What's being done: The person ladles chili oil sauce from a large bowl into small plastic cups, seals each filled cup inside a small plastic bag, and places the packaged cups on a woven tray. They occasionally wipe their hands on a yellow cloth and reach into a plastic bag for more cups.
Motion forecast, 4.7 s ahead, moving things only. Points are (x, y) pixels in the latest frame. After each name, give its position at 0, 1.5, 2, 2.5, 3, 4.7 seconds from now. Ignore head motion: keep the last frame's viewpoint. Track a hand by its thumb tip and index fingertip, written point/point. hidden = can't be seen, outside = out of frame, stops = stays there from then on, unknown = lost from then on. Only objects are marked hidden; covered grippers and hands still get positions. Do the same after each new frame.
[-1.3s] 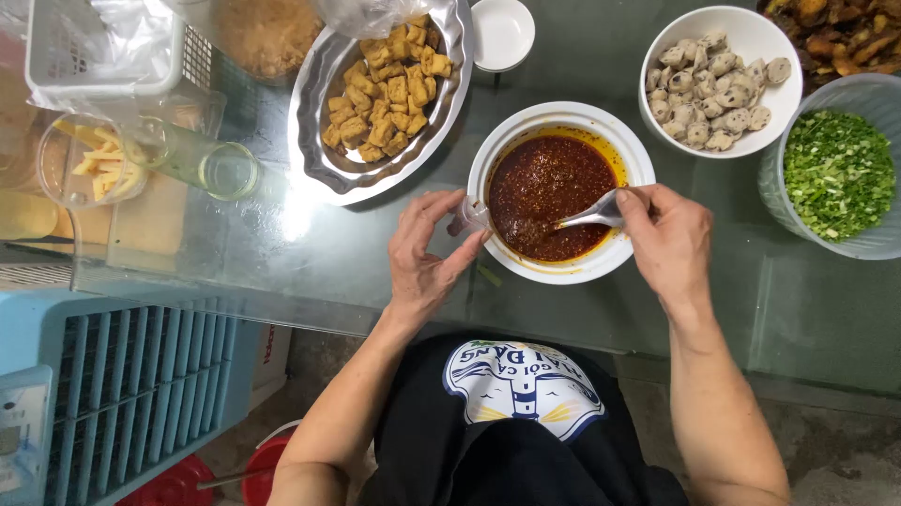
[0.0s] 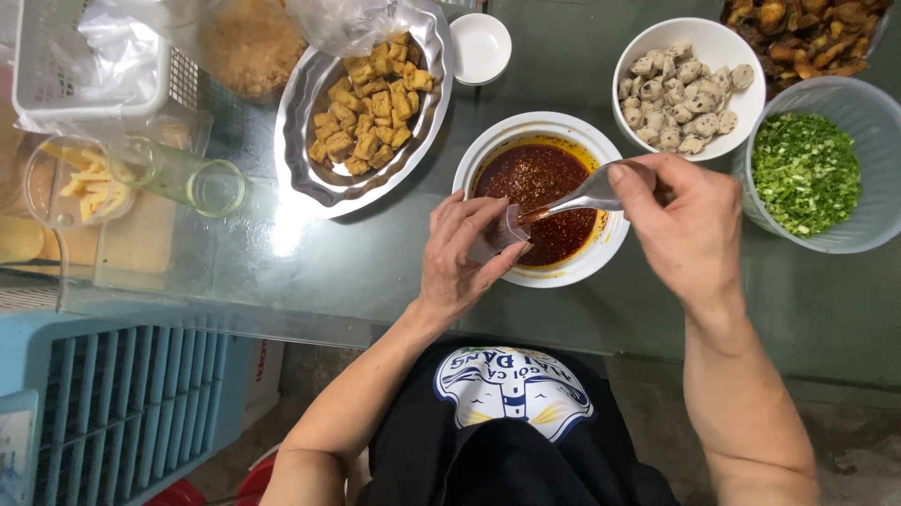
metal spoon: (570, 202) (545, 279) (528, 286) stops
small clear zip bag: (503, 229) (486, 223) (505, 246) (515, 262) (509, 249) hidden
left hand: (523, 250)/(503, 202) (502, 249)/(480, 199) (523, 271)/(509, 216) (526, 276)/(518, 232) (523, 274)/(520, 221) (336, 269)/(334, 253)
right hand: (618, 174)/(622, 165) (554, 287)/(547, 255) (548, 280)/(529, 234) (539, 290)/(530, 256) (548, 308)/(521, 248) outside

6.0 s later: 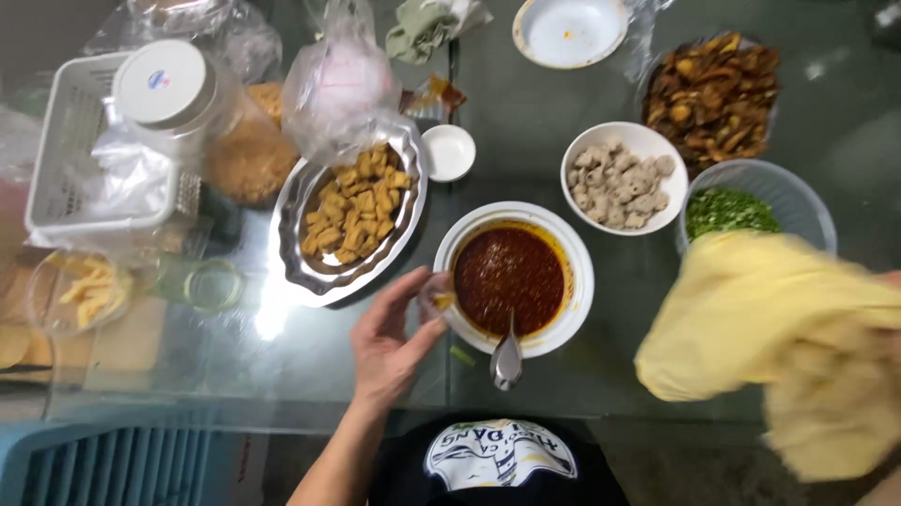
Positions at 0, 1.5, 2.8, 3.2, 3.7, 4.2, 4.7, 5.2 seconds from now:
small clear zip bag: (436, 295) (596, 326) (624, 333) (613, 328) (615, 331) (582, 301) (584, 326) (581, 349)
yellow cloth: hidden (687, 357) (682, 364) (681, 359) (684, 358) (711, 362) stops
left hand: (438, 327)/(416, 274) (596, 345)/(607, 301) (612, 360)/(640, 320) (606, 329)/(608, 315) (603, 334)/(613, 320) (567, 290)/(569, 290) (579, 309)/(581, 303) (578, 343)/(575, 335)

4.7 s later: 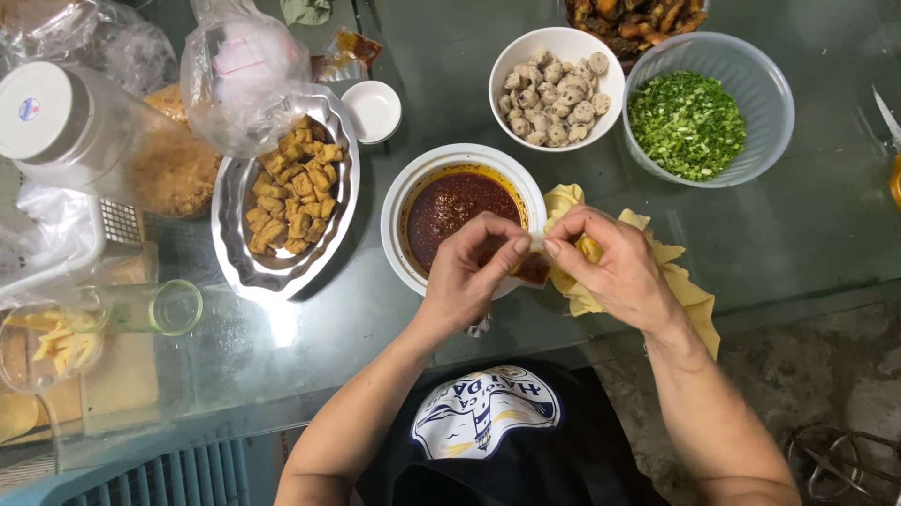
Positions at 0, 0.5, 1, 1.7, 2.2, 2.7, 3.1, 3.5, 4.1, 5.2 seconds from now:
small clear zip bag: (532, 261) (530, 287) (383, 109) (356, 62) stops
yellow cloth: (633, 270) (633, 270) (633, 270) (657, 230) (616, 225) (572, 218) stops
left hand: (521, 246)/(523, 239) (523, 281)/(520, 274) (364, 106)/(367, 110) (349, 84)/(350, 77) (273, 94)/(253, 82) (249, 86)/(248, 86) (275, 78)/(242, 67) (274, 76)/(252, 74) (250, 76)/(247, 83) (264, 85)/(264, 87)
right hand: (553, 245)/(557, 240) (546, 282)/(554, 273) (649, 222)/(630, 249) (609, 254)/(619, 267) (626, 247)/(633, 260) (660, 245)/(659, 265) (666, 248)/(664, 267) (673, 254)/(667, 269) (641, 240)/(646, 259) (604, 241)/(616, 252)

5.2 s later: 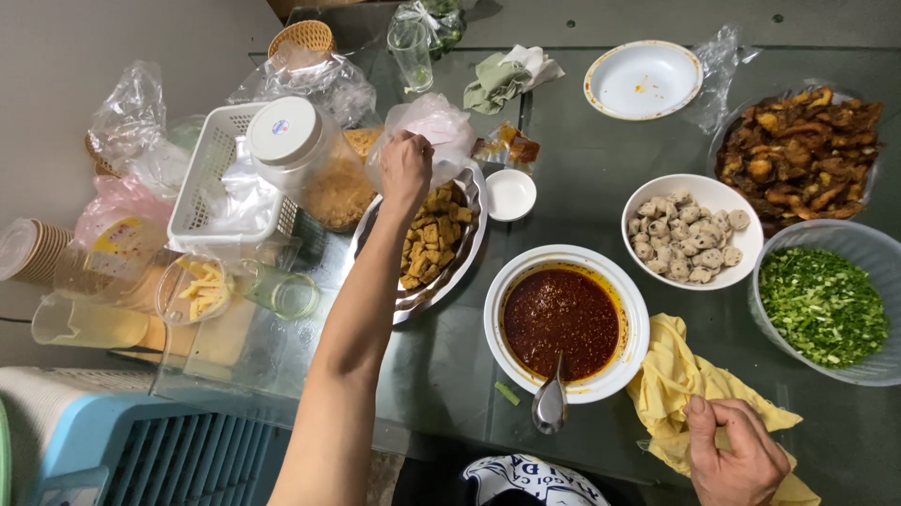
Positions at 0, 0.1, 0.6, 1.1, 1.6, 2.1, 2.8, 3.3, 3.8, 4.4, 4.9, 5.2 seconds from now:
small clear zip bag: hidden (431, 167) (537, 428) (536, 424) (574, 388) (574, 380) (571, 377) (556, 356) (530, 368) (557, 380) (557, 396) (552, 398)
left hand: (429, 148)/(428, 149) (441, 159)/(439, 160) (531, 431)/(535, 418) (541, 461)/(526, 436) (575, 452)/(569, 428) (569, 449)/(569, 419) (558, 434)/(565, 415) (548, 401)/(549, 390) (540, 398)/(532, 387) (557, 407)/(559, 356) (564, 420)/(565, 364) (564, 423)/(560, 372)
right hand: (696, 398)/(705, 414) (696, 395)/(704, 409) (554, 432)/(558, 409) (570, 452)/(581, 442) (576, 442)/(589, 434) (569, 443)/(587, 432) (567, 439)/(579, 429) (557, 408)/(568, 397) (554, 383)/(564, 379) (572, 377)/(574, 369) (569, 382)/(568, 386) (566, 387)/(568, 390)

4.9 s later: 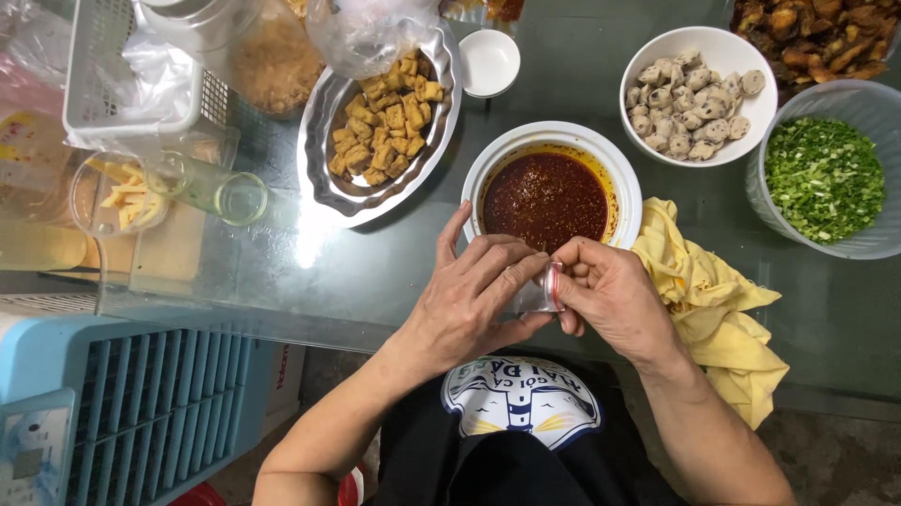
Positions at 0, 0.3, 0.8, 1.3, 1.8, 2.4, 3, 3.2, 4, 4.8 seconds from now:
metal spoon: hidden hidden (535, 281) (579, 223) (563, 208) (570, 209) (602, 201) (608, 199) (528, 214) (572, 207)
small clear zip bag: (535, 291) (529, 293) (453, 256) (457, 259) (461, 252) (460, 251) (489, 230) (498, 229) (479, 237) (464, 227)
left hand: (543, 315)/(544, 257) (542, 319)/(538, 266) (465, 286)/(452, 236) (470, 287)/(454, 239) (472, 281)/(455, 233) (472, 278)/(455, 233) (500, 252)/(484, 214) (510, 251)/(491, 214) (500, 252)/(477, 219) (482, 247)/(456, 213)
right hand: (548, 275)/(546, 279) (544, 280)/(547, 283) (545, 336)/(521, 303) (606, 235)/(615, 230) (603, 209)/(607, 210) (609, 200)/(612, 210) (648, 195)/(654, 214) (660, 191)/(664, 209) (566, 221)/(573, 214) (611, 196)/(615, 205)

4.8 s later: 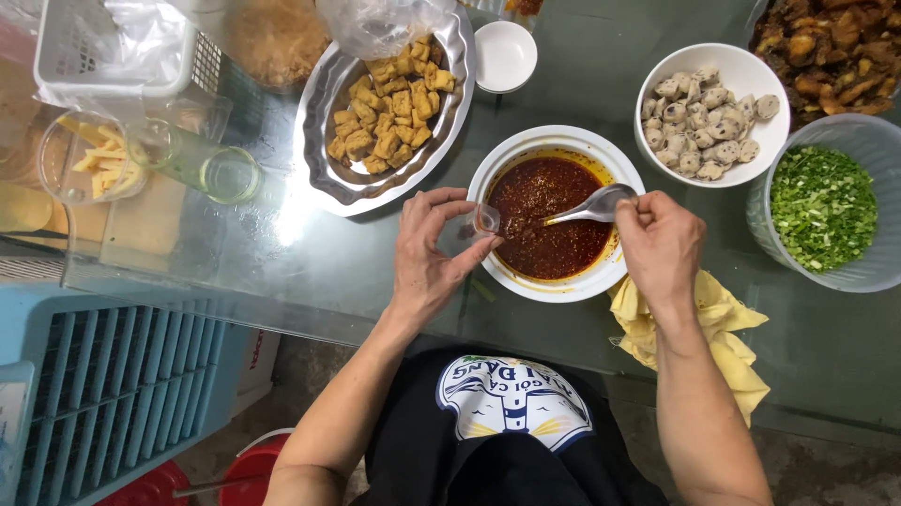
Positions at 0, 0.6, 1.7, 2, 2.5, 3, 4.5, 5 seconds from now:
metal spoon: (586, 209) (608, 200) (577, 210) (573, 210) (638, 211) (625, 209) stops
small clear zip bag: (480, 222) (492, 223) (513, 222) (512, 223) (489, 217) (512, 243) (640, 293) (630, 270)
yellow cloth: (704, 326) (704, 326) (704, 326) (704, 326) (704, 326) (704, 326) (729, 327) (709, 319)
left hand: (496, 244)/(474, 207) (507, 243)/(489, 205) (529, 241)/(509, 204) (531, 241)/(511, 205) (507, 234)/(482, 197) (528, 258)/(503, 215) (644, 320)/(657, 287) (626, 261)/(625, 257)
right hand: (627, 202)/(630, 211) (656, 196)/(661, 213) (620, 213)/(636, 219) (617, 217)/(631, 225) (696, 215)/(697, 233) (643, 238)/(674, 225) (657, 291)/(676, 276) (705, 282)/(716, 260)

